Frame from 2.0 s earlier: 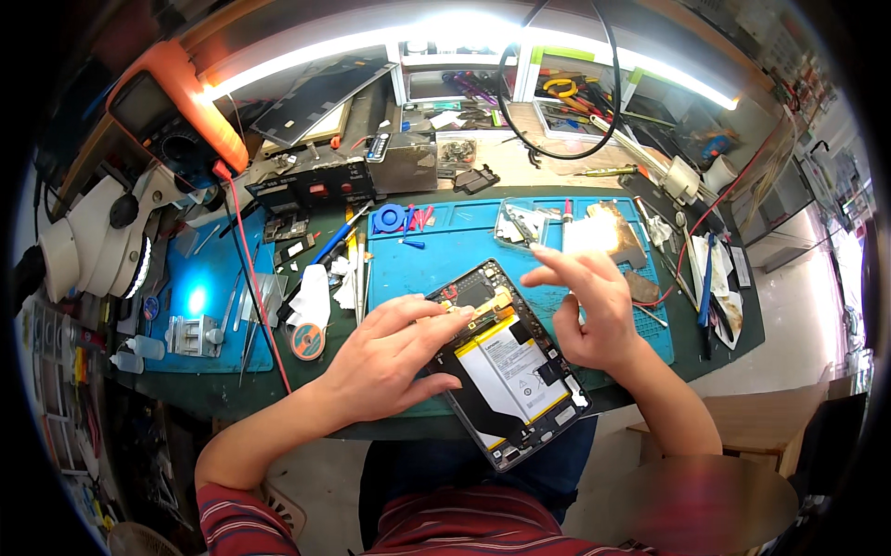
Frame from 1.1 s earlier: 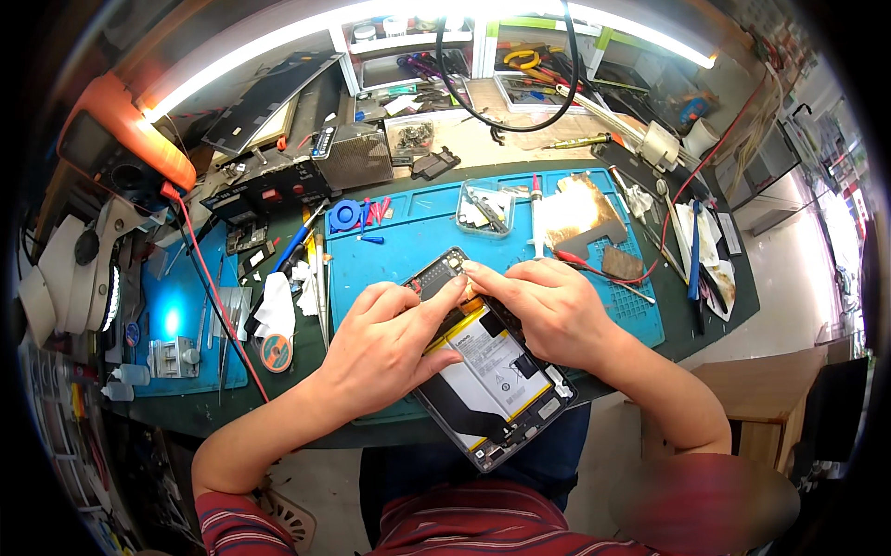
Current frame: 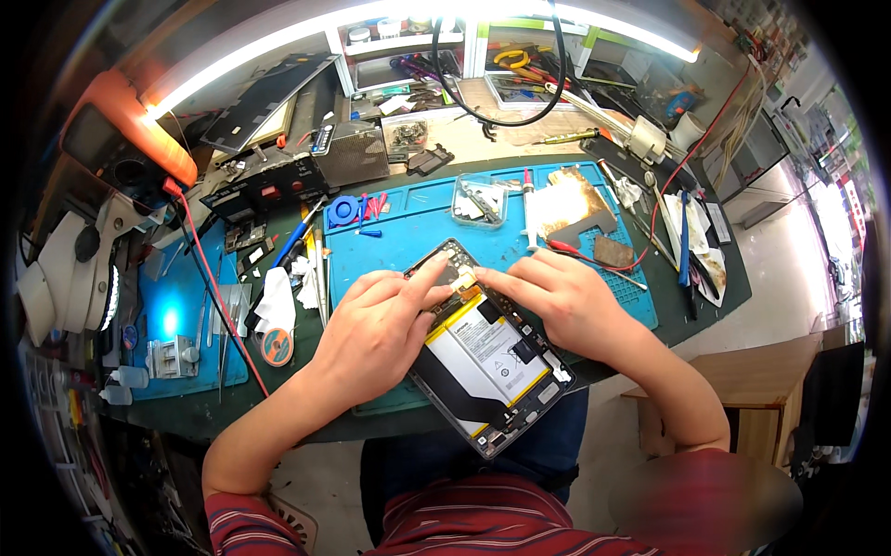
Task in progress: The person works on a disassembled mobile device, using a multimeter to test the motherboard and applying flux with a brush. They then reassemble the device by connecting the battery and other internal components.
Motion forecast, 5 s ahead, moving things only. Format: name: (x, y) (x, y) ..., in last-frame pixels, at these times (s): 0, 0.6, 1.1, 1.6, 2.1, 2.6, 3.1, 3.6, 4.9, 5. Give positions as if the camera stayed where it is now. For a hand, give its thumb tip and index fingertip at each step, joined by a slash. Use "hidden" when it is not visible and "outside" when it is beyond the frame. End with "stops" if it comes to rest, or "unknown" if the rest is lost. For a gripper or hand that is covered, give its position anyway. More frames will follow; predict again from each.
opened black tablet with white battery: (476, 350) (479, 350) (462, 350) (485, 331) stops
left hand: (422, 320)/(445, 258) (391, 327)/(403, 259) (398, 381)/(394, 292) (426, 314)/(429, 297) (430, 293)/(416, 291) (408, 352)/(406, 336) (423, 432)/(438, 389) (421, 435)/(436, 391) (407, 418)/(433, 388) (405, 418)/(432, 388)
right hand: (529, 302)/(483, 276) (519, 319)/(506, 272) (498, 444)/(500, 355) (539, 365)/(534, 287) (530, 360)/(523, 307) (475, 396)/(459, 369) (481, 405)/(460, 379) (480, 407)/(454, 382) stops

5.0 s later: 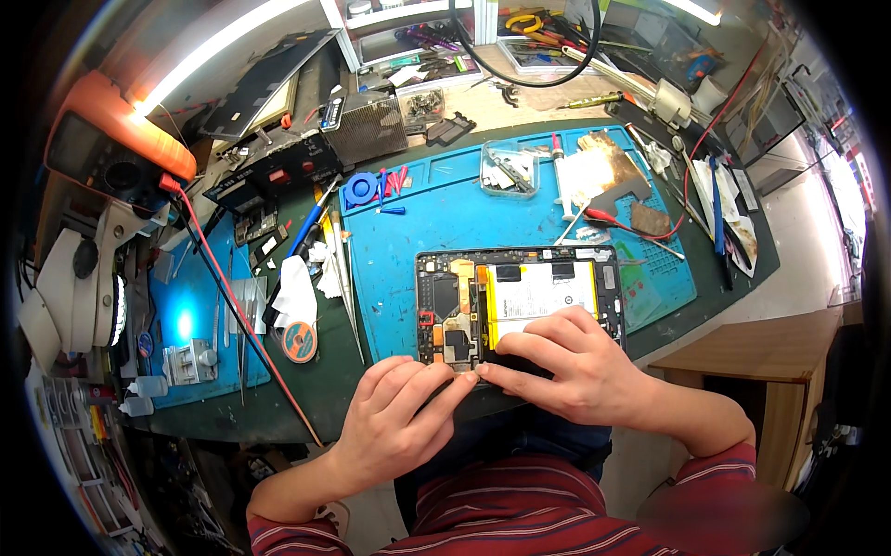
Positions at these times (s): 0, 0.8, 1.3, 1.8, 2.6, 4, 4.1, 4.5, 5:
left hand: (440, 407)/(469, 374) (445, 382)/(445, 334) (474, 390)/(463, 317) (475, 389)/(466, 316) (474, 388)/(468, 316) (457, 369)/(454, 302) (456, 369)/(453, 302) (449, 368)/(438, 298) (445, 371)/(428, 295)
right hand: (520, 386)/(487, 369) (507, 322)/(488, 291) (513, 334)/(490, 305) (522, 335)/(493, 302) (519, 334)/(483, 310) unknown

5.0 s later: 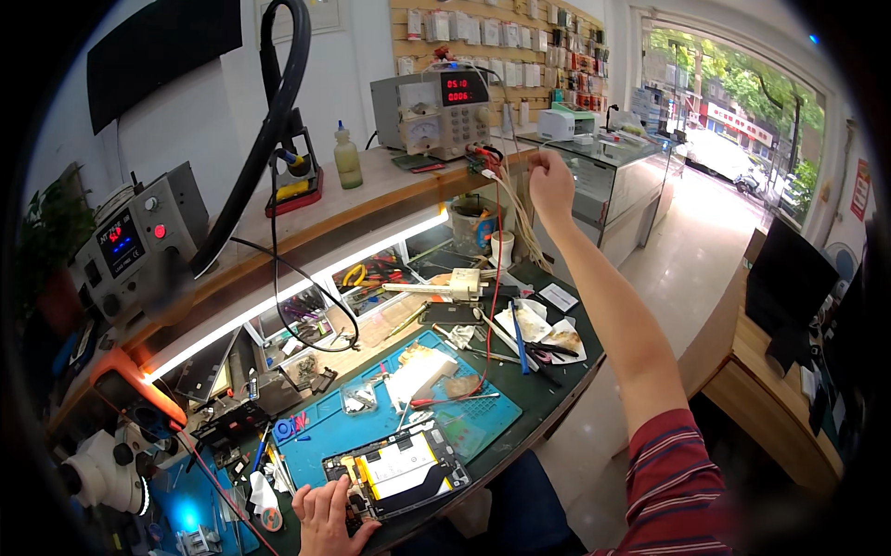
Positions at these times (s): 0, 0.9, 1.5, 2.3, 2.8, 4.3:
white multi-head charging cable: (526, 143) (576, 237) (613, 323) (618, 324) (571, 364) (565, 370)
left hand: (376, 527)/(340, 481) (375, 522)/(351, 482) (381, 524)/(356, 480) (376, 526)/(358, 480) (372, 525)/(350, 483) (371, 523)/(351, 485)
right hand: (534, 169)/(527, 156) (651, 295)/(657, 305) (662, 474)/(669, 475) (690, 501)/(687, 505) (531, 447)/(527, 438) (461, 447)/(463, 440)

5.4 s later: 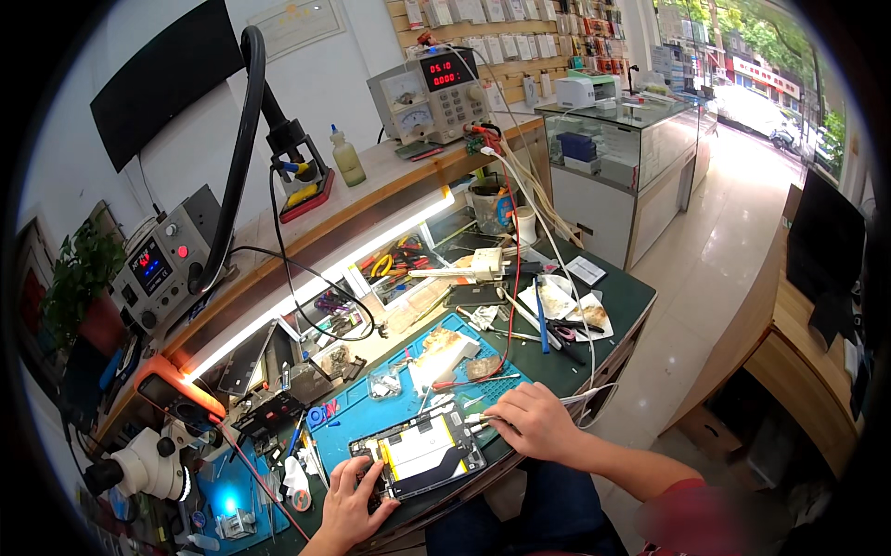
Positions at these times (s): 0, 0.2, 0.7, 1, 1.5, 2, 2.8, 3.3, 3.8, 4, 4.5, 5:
right hand: (494, 426)/(492, 416) (493, 427)/(492, 418) (491, 428)/(487, 415) (489, 431)/(485, 416) (499, 518)/(499, 511) (532, 480)/(531, 459) (536, 465)/(536, 449) stops

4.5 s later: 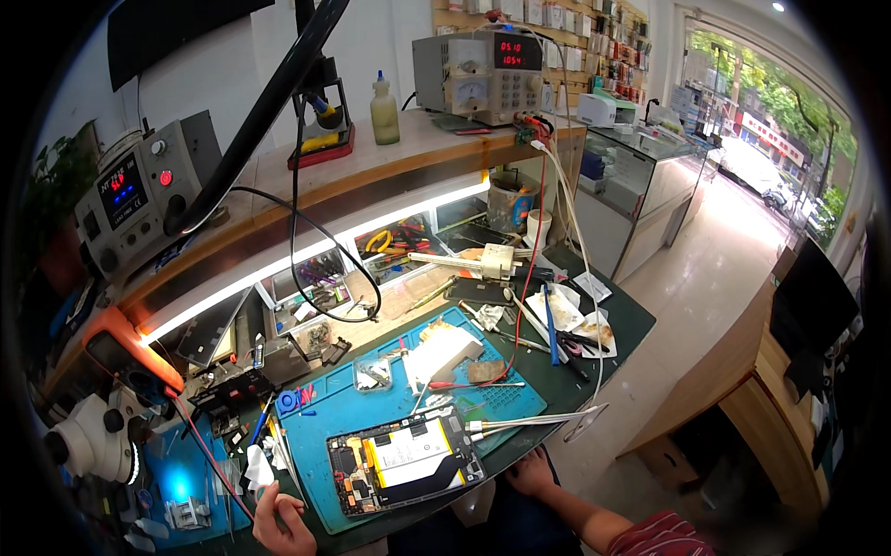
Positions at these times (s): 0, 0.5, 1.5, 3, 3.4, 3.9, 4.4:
left hand: (276, 498)/(269, 480) (275, 498)/(269, 479) (287, 497)/(279, 480) (287, 509)/(280, 495) (281, 517)/(273, 500) (277, 510)/(264, 491) (274, 495)/(270, 479)
right hand: (505, 472)/(506, 457) (506, 473)/(506, 457) (512, 470)/(511, 454) (518, 484)/(519, 466) (525, 483)/(526, 465) (518, 482)/(520, 464) (506, 468)/(508, 454)

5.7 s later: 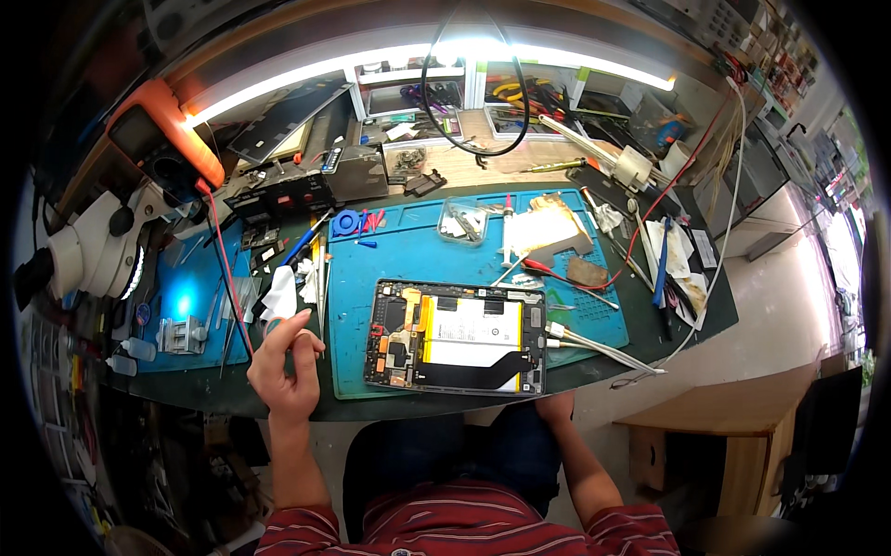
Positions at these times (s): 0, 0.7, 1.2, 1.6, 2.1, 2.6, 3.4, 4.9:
left hand: (302, 333)/(304, 313) (322, 345)/(322, 320) (392, 394)/(406, 375) (393, 393)/(409, 375) (390, 373)/(399, 348) (377, 365)/(390, 330) (372, 372)/(393, 350) (389, 373)/(392, 332)
right hand: (531, 383)/(542, 365) (535, 381)/(541, 366) (531, 383)/(539, 368) (530, 382)/(535, 371) (535, 383)/(543, 370) (536, 384)/(545, 366) (536, 409)/(535, 399) (579, 347)/(570, 332)

